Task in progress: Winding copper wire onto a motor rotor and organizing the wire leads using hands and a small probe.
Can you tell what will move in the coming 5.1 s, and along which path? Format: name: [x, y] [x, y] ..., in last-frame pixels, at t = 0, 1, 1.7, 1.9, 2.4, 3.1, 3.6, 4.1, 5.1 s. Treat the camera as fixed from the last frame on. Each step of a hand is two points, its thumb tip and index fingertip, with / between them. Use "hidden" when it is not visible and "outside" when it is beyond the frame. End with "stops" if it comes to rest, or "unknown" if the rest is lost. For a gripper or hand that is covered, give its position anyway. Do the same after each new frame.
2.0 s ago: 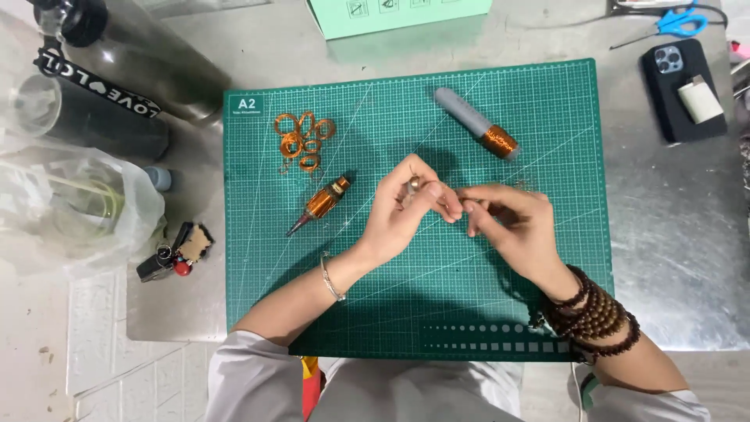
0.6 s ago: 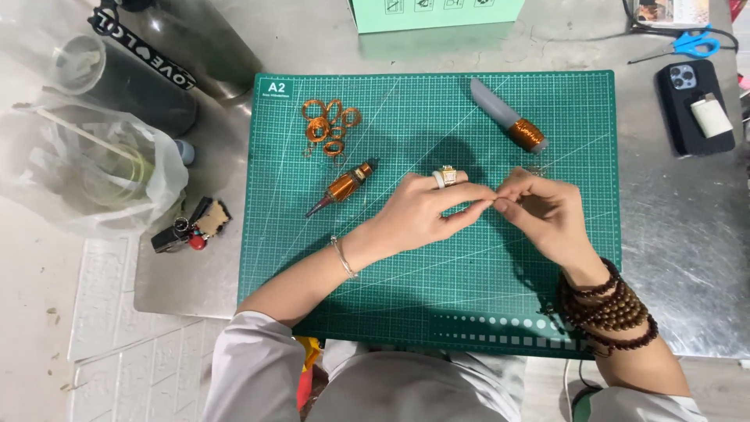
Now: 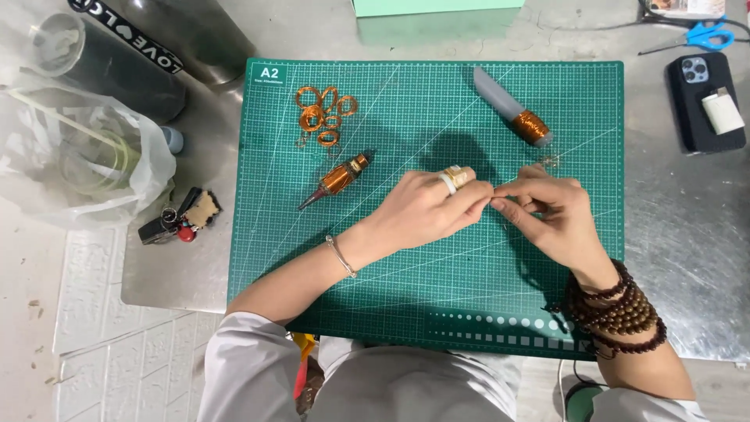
left hand: [480, 193]/[485, 193] [492, 192]/[502, 190] [498, 200]/[506, 196] [495, 205]/[497, 198] [498, 228]/[505, 205] [475, 188]/[493, 198] [483, 188]/[491, 202] [476, 198]/[487, 201] [489, 198]/[493, 203]
right hand: [496, 201]/[491, 198] [501, 192]/[501, 190] [503, 202]/[502, 190] [501, 208]/[503, 200] [502, 203]/[506, 201] [493, 198]/[496, 206] [499, 194]/[495, 204] [504, 186]/[506, 201] [498, 203]/[498, 204]

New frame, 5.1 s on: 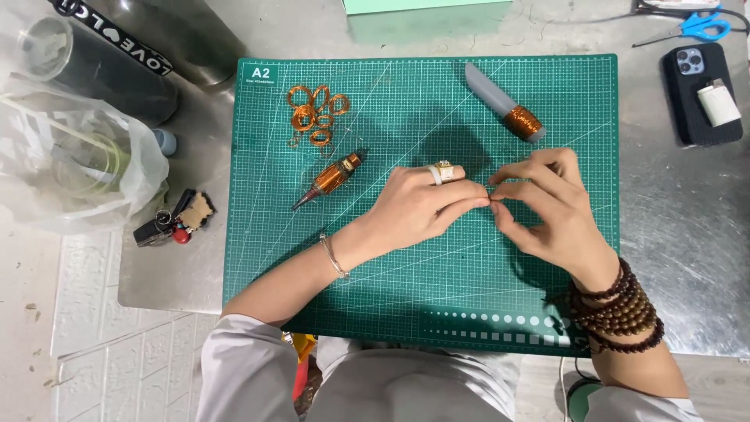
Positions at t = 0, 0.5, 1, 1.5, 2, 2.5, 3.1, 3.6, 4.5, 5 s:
thin copper wire strand: [490, 197] [493, 195] [507, 179] [482, 189] [489, 190] [490, 187] [489, 208] [489, 209] [492, 187] [480, 192]
left hand: [480, 194]/[484, 198] [477, 194]/[484, 201] [469, 191]/[481, 191] [472, 192]/[477, 191] [472, 190]/[481, 192] [472, 188]/[481, 192] [480, 209]/[476, 218] [474, 211]/[471, 225] [457, 200]/[452, 216] [466, 197]/[465, 210]
right hand: [489, 198]/[490, 200] [503, 189]/[500, 200] [539, 172]/[532, 178] [484, 192]/[475, 177] [495, 189]/[491, 194] [503, 185]/[497, 177] [493, 201]/[498, 209] [505, 193]/[505, 202] [531, 169]/[529, 169] [485, 207]/[477, 172]

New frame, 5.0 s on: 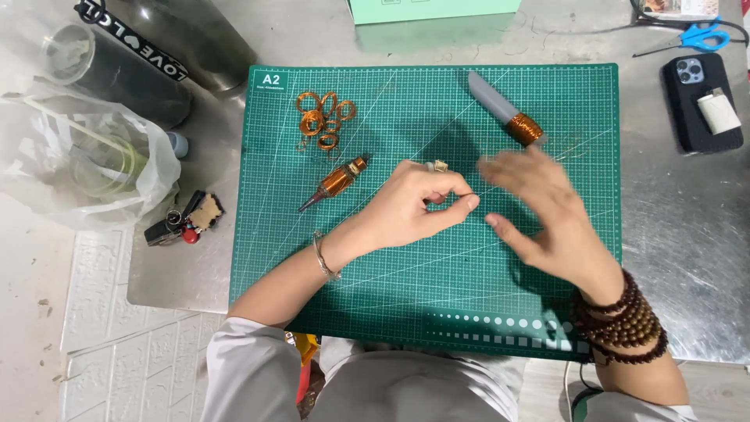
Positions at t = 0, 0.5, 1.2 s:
thin copper wire strand: [483, 193] [489, 191] [499, 312]
left hand: [469, 199]/[468, 211] [468, 197]/[465, 195] [465, 315]/[459, 306]
right hand: [488, 208]/[480, 175] [511, 195]/[504, 194] [519, 317]/[508, 332]

